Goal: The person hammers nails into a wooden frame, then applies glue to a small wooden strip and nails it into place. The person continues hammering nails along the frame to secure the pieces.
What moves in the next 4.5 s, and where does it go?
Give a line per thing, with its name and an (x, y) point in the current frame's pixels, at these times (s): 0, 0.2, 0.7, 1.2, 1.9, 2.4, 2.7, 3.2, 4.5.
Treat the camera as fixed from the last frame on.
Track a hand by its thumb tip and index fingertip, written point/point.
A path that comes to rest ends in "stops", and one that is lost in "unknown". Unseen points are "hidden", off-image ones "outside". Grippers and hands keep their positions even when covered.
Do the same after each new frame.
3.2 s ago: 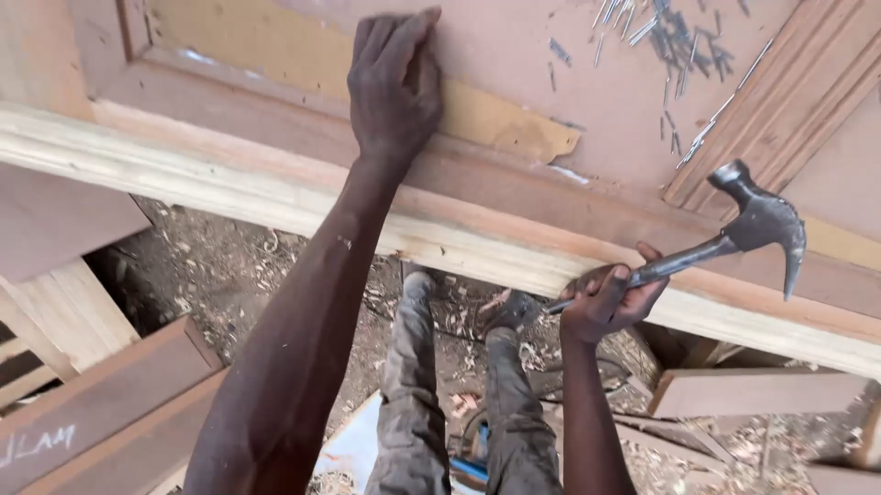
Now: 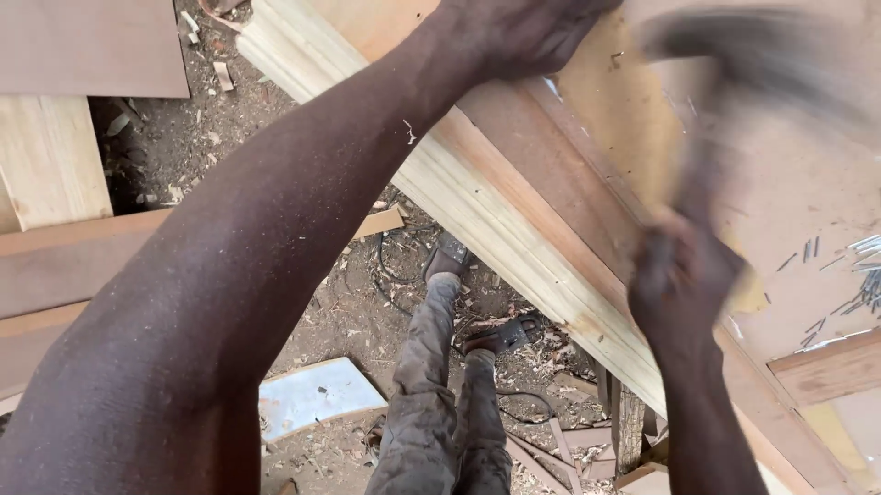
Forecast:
claw hammer: (709, 131) (844, 172) (715, 336) (708, 272) (687, 464) (685, 478) (681, 467) (695, 452) (679, 439)
small steel nail: hidden hidden hidden hidden hidden (829, 202) (731, 271) (632, 187) (610, 147)
right hand: (668, 232)/(640, 248) (772, 233)/(738, 243) (839, 266)/(785, 293) (665, 320)/(701, 287) (649, 490)/(657, 469) outside/(660, 479) outside/(658, 472) (653, 472)/(665, 449) (823, 422)/(780, 392)

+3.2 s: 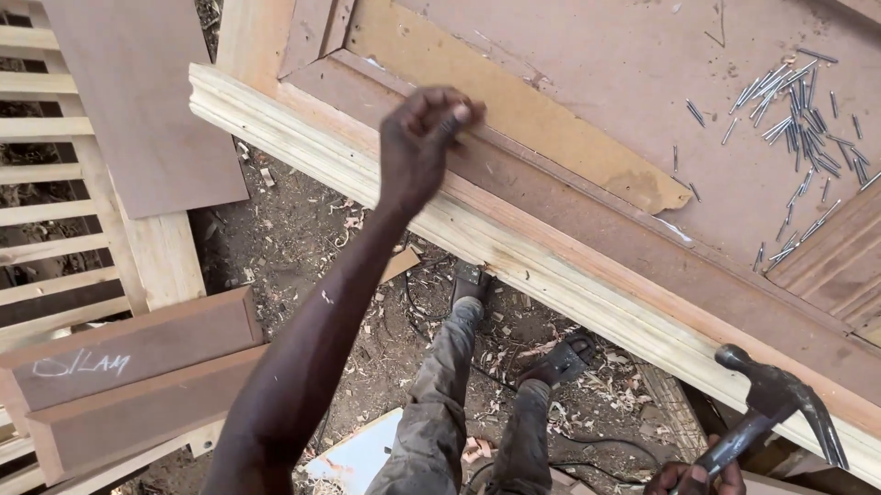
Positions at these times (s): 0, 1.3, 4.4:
claw hammer: (750, 429) (559, 304) (709, 189)
small steel nail: (471, 113) (464, 96) hidden
left hand: (466, 110)/(467, 101) (416, 72)/(438, 29) (413, 73)/(430, 28)
right hand: (696, 460)/(714, 434) (554, 201)/(566, 211) (614, 237)/(617, 253)

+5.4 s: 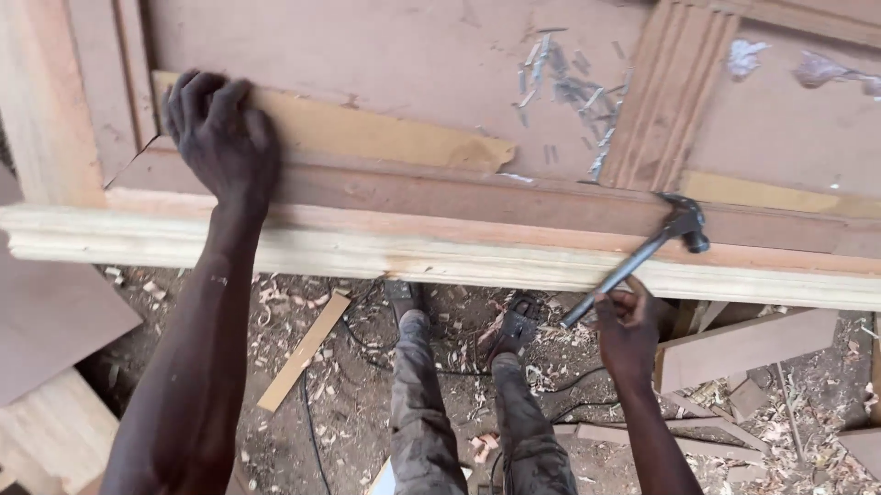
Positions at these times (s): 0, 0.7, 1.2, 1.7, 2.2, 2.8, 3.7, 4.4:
claw hammer: (644, 252) (638, 257) (638, 257) (638, 257) (638, 257) (638, 257) (638, 257) (644, 225)
small steel nail: hidden (478, 131) (486, 64) (468, 55) (463, 66) (456, 81) hidden hidden
small steel nail: hidden hidden hidden hidden (506, 146) (454, 135) (509, 157) (500, 138)
left hand: (253, 109)/(260, 89) (469, 114)/(488, 111) (476, 68)/(477, 67) (456, 57)/(453, 60) (448, 73)/(461, 62) (454, 140)/(457, 122) (511, 162)/(507, 157) (499, 127)/(501, 131)
right hand: (600, 295)/(621, 277) (661, 354)/(664, 339) (552, 141)/(554, 131) (506, 117)/(519, 119) (520, 150)/(515, 143) (567, 137)/(547, 136) (607, 264)/(637, 260) (643, 267)/(623, 237)

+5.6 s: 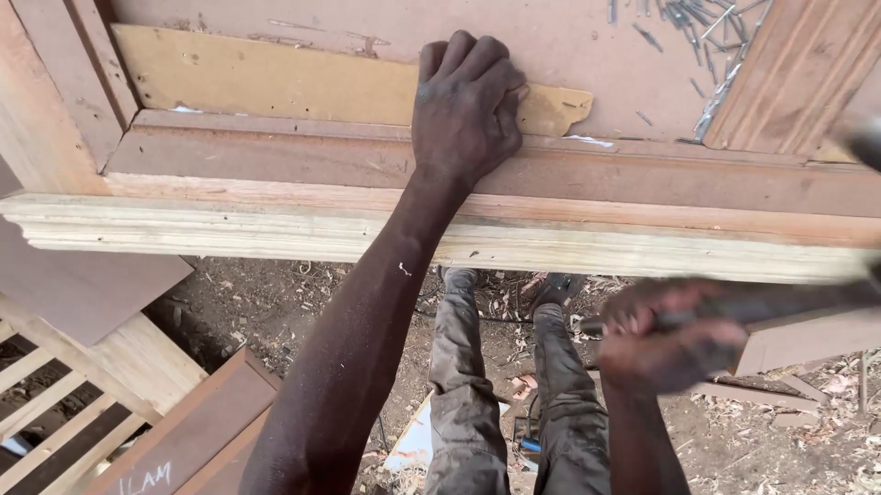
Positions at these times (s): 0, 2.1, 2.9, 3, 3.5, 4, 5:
claw hammer: (785, 300) (629, 180) (788, 234) (815, 245) (795, 258) stops
left hand: (518, 84)/(515, 90) (509, 96)/(517, 94) (522, 88)/(510, 96) (521, 94)/(511, 95) (488, 93)/(482, 84) (533, 238)/(545, 227) (546, 390)/(548, 383)
right hand: (718, 329)/(666, 296) (618, 237)/(601, 244) (732, 281)/(720, 271) (743, 284)/(746, 272) (752, 316)/(781, 290) (811, 350)/(809, 387) (616, 451)/(614, 439)

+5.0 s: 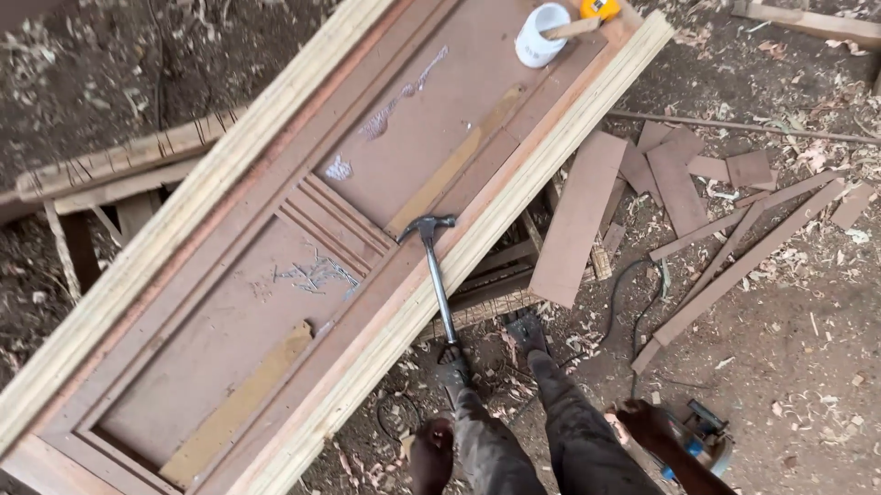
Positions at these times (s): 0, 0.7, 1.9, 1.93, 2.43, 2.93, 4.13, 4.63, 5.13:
thin yellow wooden strip: hidden hidden (667, 228) (670, 233) (693, 211) (497, 257) (167, 359) (144, 370) (189, 354)
pinkish-brown rectangular board: (578, 217) (578, 217) (597, 190) (597, 192) (600, 199) (544, 288) hidden hidden hidden
left hand: (447, 429)/(450, 423) (534, 298)/(540, 290) (605, 203)/(589, 213) (604, 204)/(589, 213) (625, 255)/(624, 259) (448, 359)/(455, 360) (201, 435)/(177, 458) stops
right hand: (615, 408)/(621, 399) (668, 341)/(663, 345) (671, 226)/(655, 230) (673, 234)/(663, 235) (740, 244)/(729, 192) (523, 264)/(505, 233) (181, 366)/(166, 358) (149, 386)/(147, 363) (167, 356)/(183, 338)

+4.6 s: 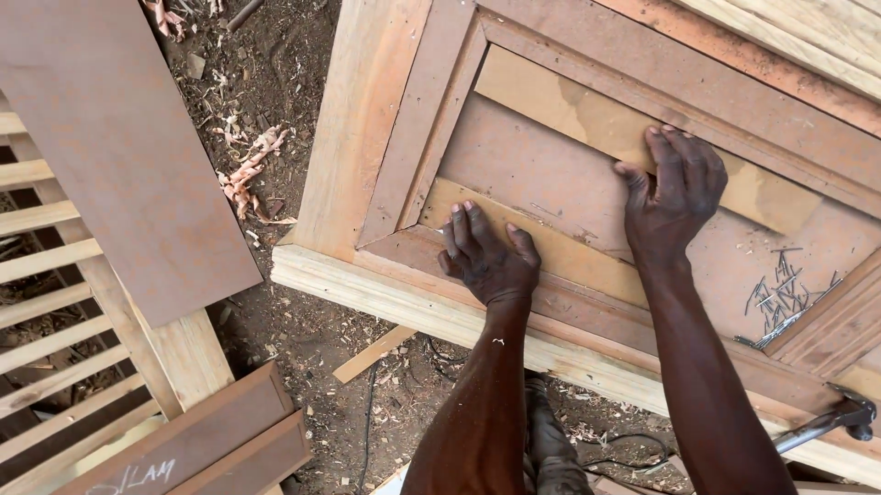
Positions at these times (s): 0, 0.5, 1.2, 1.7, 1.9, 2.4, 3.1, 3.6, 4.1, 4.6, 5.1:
thin yellow wooden strip: (644, 140) (660, 191) (637, 153) (646, 145) (633, 152) (558, 205) (659, 169) (647, 147) (634, 153) (641, 142) (627, 136)
right hand: (619, 162)/(652, 132) (663, 160)/(684, 164) (616, 159)/(639, 148) (609, 151)/(651, 125) (604, 176)/(645, 137) (605, 232)/(604, 197) (670, 177)/(661, 153) (637, 145)/(648, 137) (627, 156)/(649, 140) (685, 181)/(695, 176) (822, 432)/(848, 432)

